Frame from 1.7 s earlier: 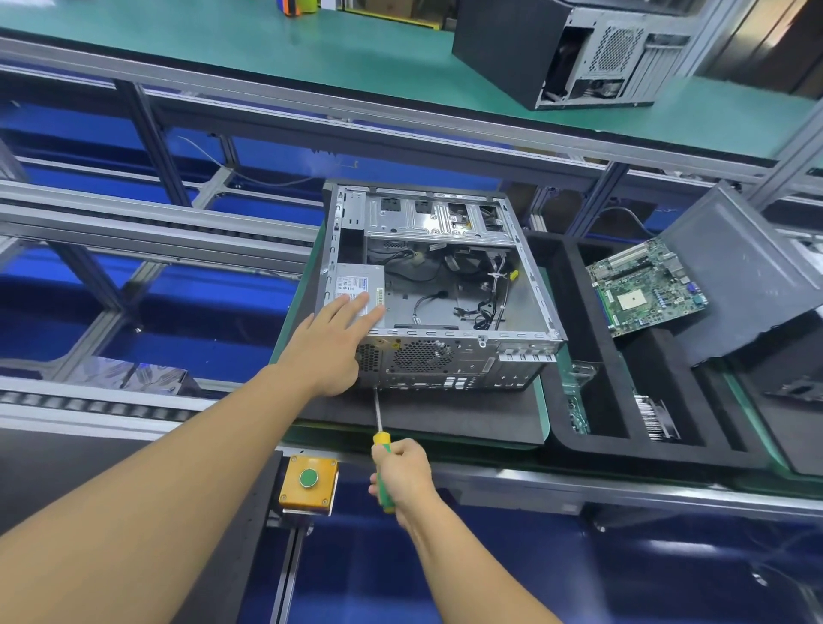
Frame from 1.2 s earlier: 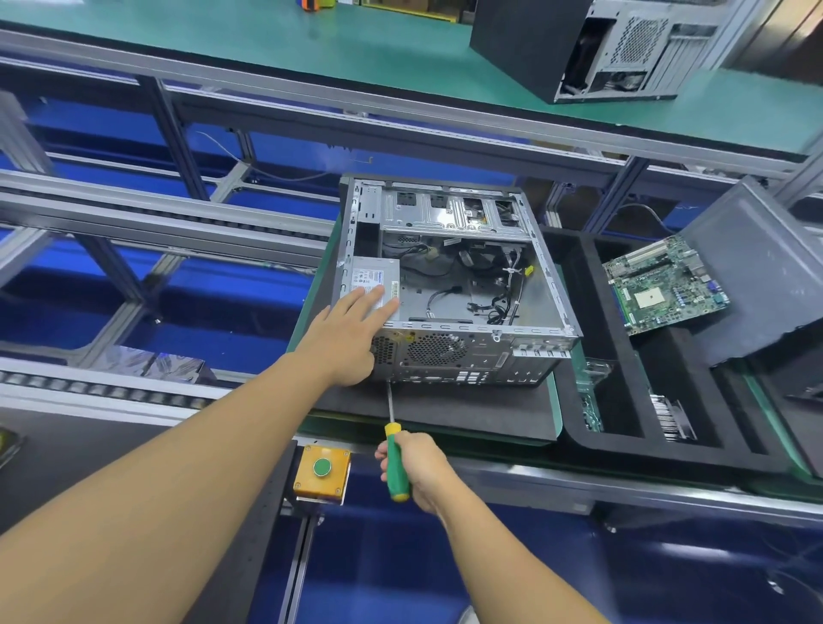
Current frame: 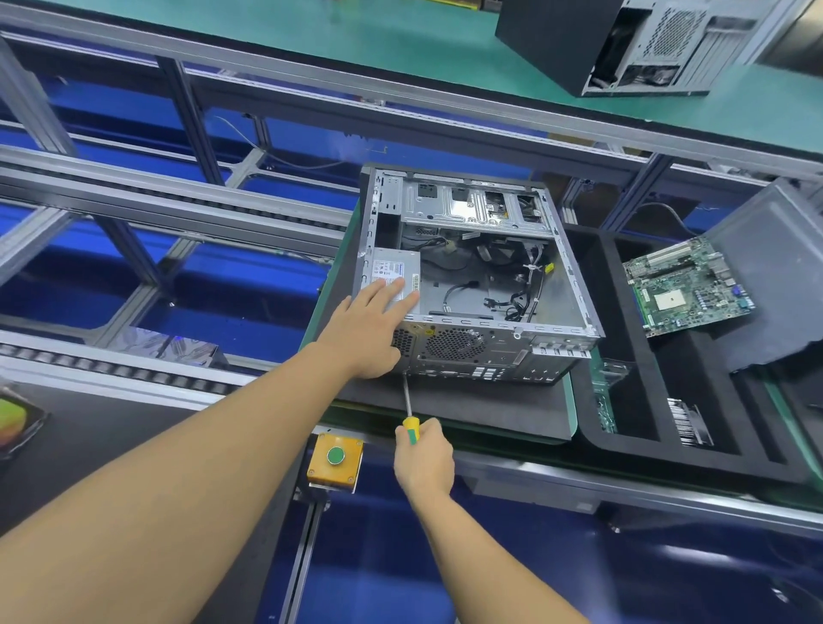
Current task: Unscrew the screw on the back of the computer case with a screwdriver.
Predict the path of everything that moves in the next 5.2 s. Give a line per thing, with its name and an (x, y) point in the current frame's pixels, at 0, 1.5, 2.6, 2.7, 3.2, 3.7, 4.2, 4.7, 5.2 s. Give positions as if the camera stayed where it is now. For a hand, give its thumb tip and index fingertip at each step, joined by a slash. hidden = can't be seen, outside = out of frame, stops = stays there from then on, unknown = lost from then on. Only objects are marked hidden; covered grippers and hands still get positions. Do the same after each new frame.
left hand: (391, 345)/(414, 288) (399, 423)/(377, 423) (407, 477)/(413, 472) (416, 474)/(413, 468) (411, 472)/(402, 467) (384, 338)/(396, 323) (393, 321)/(403, 285) stops
right hand: (404, 426)/(414, 442) (386, 445)/(400, 435) (393, 439)/(385, 450) (387, 439)/(387, 447) (401, 442)/(389, 444) (400, 435)/(405, 432) (396, 451)/(401, 453) (402, 449)/(398, 452) (405, 447)/(398, 447)

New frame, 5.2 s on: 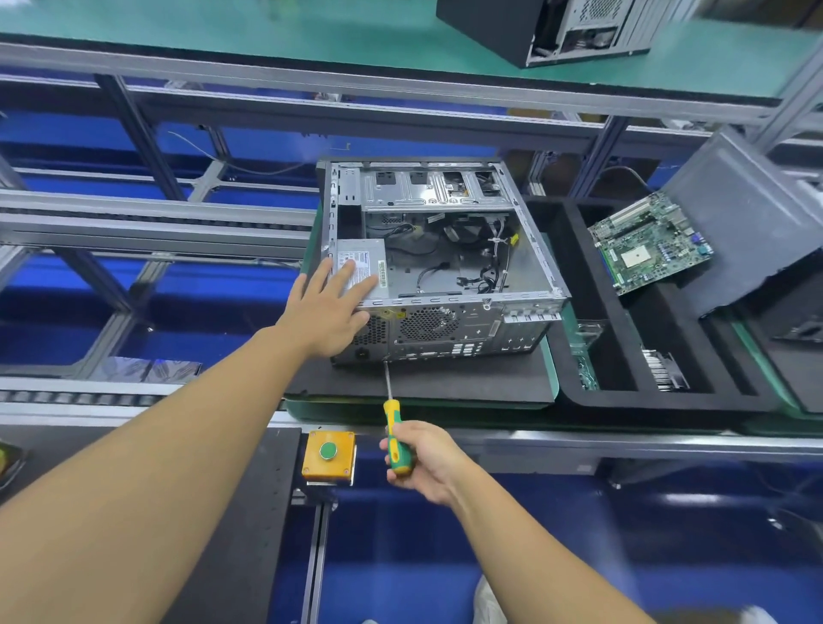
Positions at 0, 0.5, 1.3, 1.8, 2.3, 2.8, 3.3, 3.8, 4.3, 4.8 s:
green and yellow screwdriver: (393, 414) (401, 412) (397, 415) (394, 417) (397, 417) (423, 419) (612, 348) (714, 317) (673, 278) (498, 316)
left hand: (365, 306)/(372, 272) (365, 306)/(373, 272) (359, 309)/(366, 268) (370, 381)/(372, 389) (387, 358)/(383, 370) (371, 360)/(380, 372) (581, 381)/(578, 394) (594, 361)/(600, 361) (632, 324)/(628, 345) (396, 311)/(393, 286)
right hand: (393, 431)/(386, 432) (413, 419)/(389, 429) (389, 421)/(391, 423) (389, 423)/(393, 421) (389, 425)/(401, 417) (415, 427)/(417, 427) (603, 336)/(583, 343) (702, 316)/(694, 328) (668, 274)/(654, 279) (490, 324)/(473, 314)

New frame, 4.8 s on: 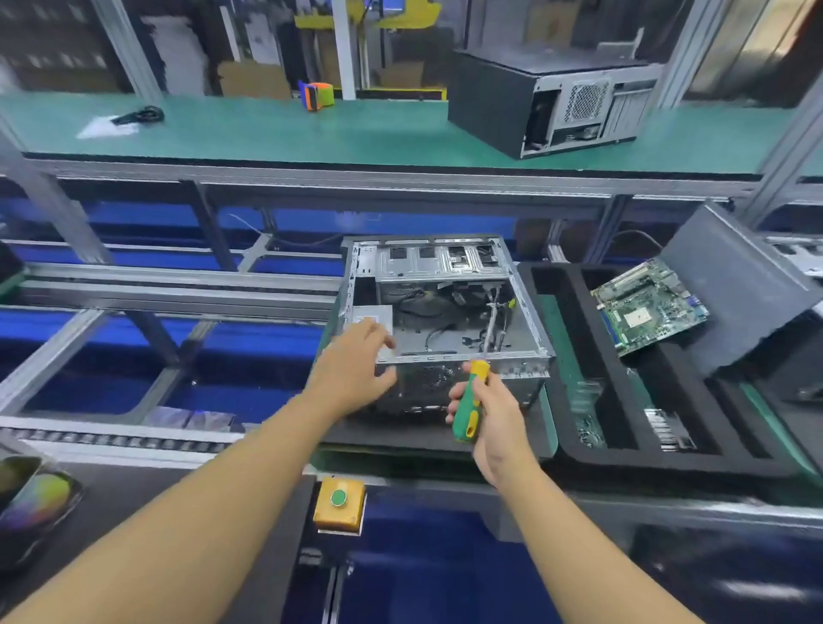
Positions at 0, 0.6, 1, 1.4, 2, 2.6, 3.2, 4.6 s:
green and yellow screwdriver: (480, 373) (359, 426) (351, 422) (355, 423) (357, 425) (339, 426) (348, 424) (344, 420)
left hand: (394, 368)/(392, 346) (352, 382)/(355, 339) (347, 374)/(353, 339) stops
right hand: (473, 380)/(458, 371) (351, 433)/(352, 402) (346, 428)/(348, 397) (350, 429)/(353, 398) (353, 426)/(344, 432) (337, 422)/(318, 436) (349, 409)/(339, 435) (323, 438)/(336, 445)

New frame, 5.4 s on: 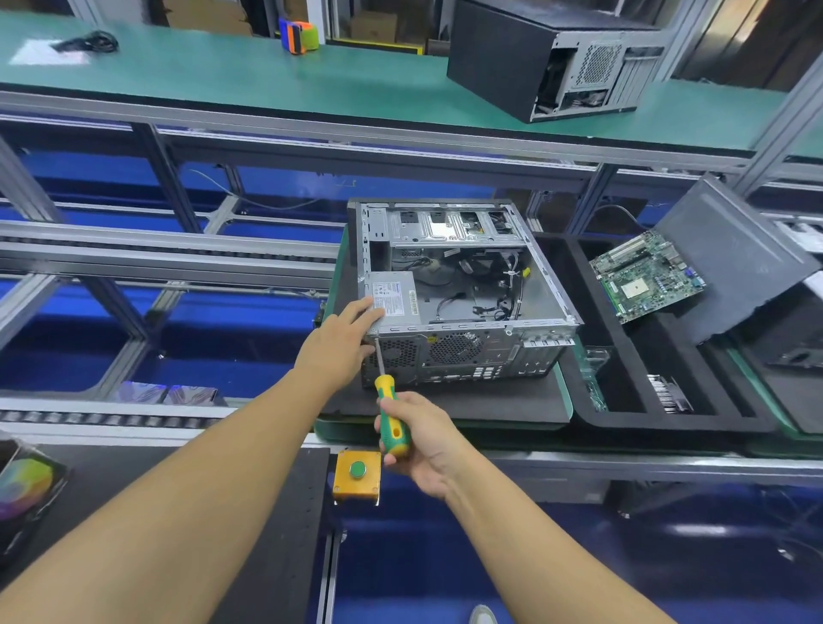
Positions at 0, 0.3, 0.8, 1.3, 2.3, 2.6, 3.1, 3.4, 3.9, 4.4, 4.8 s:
left hand: (371, 345)/(377, 307) (373, 345)/(379, 306) (371, 344)/(380, 307) (372, 344)/(380, 308) (376, 344)/(380, 308) (376, 346)/(380, 308) (378, 345)/(380, 309) (377, 344)/(380, 308) (379, 343)/(379, 308) (348, 344)/(350, 333) (377, 339)/(381, 351)
right hand: (377, 407)/(376, 407) (394, 393)/(374, 410) (379, 403)/(386, 401) (366, 410)/(381, 406) (374, 408)/(377, 407) (383, 388)/(377, 402) (383, 416)/(398, 401) (389, 386)/(381, 414) (384, 407)/(393, 405) (373, 410)/(385, 407) (379, 405)/(366, 408)

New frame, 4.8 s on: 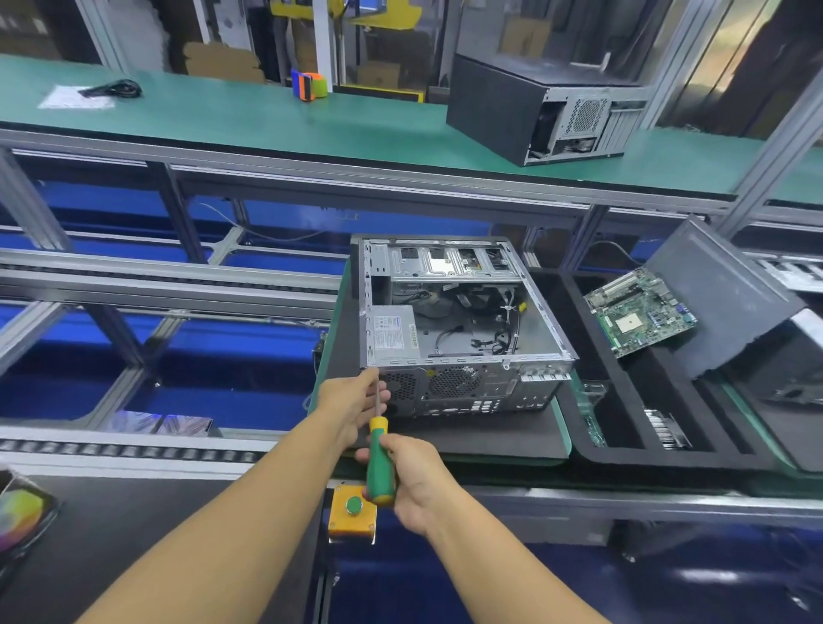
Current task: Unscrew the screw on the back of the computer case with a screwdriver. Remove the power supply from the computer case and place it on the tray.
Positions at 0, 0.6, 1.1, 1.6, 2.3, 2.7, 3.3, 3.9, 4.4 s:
green and yellow screwdriver: (379, 435) (381, 437) (399, 456) (596, 382) (685, 354) (627, 280) (460, 345) (479, 311) (479, 311)
left hand: (377, 371)/(380, 384) (378, 374)/(385, 382) (368, 391)/(370, 394) (557, 414)/(563, 429) (597, 413)/(597, 416) (595, 361)/(608, 367) (396, 371)/(396, 311) (398, 391)/(396, 304) (400, 385)/(387, 323)
right hand: (378, 438)/(365, 441) (384, 438)/(368, 439) (388, 457)/(385, 455) (570, 380)/(570, 388) (656, 365)/(654, 365) (585, 298)/(579, 301) (466, 357)/(460, 349) (399, 334)/(387, 302) (398, 336)/(393, 307)

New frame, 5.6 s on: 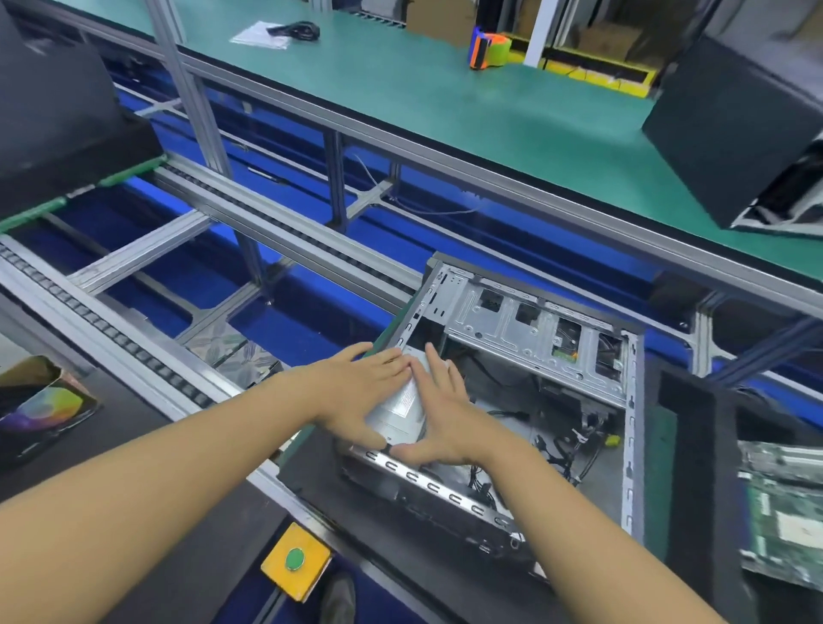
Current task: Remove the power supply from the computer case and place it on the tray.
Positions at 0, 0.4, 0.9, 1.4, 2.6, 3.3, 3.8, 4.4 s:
grey metal power supply: (403, 407) (402, 404) (440, 396) (453, 403) (562, 373) (612, 310) (600, 365) (574, 392)
left hand: (390, 436)/(415, 362) (381, 442)/(427, 354) (425, 441)/(464, 346) (449, 432)/(459, 373) (527, 363)/(537, 334) (587, 290)/(563, 279) (474, 398)/(486, 385) (464, 397)/(471, 385)
right hand: (390, 453)/(412, 353) (393, 448)/(410, 335) (433, 443)/(440, 333) (446, 384)/(502, 354) (603, 360)/(600, 274) (613, 334)/(709, 276) (613, 381)/(668, 337) (587, 408)/(644, 348)

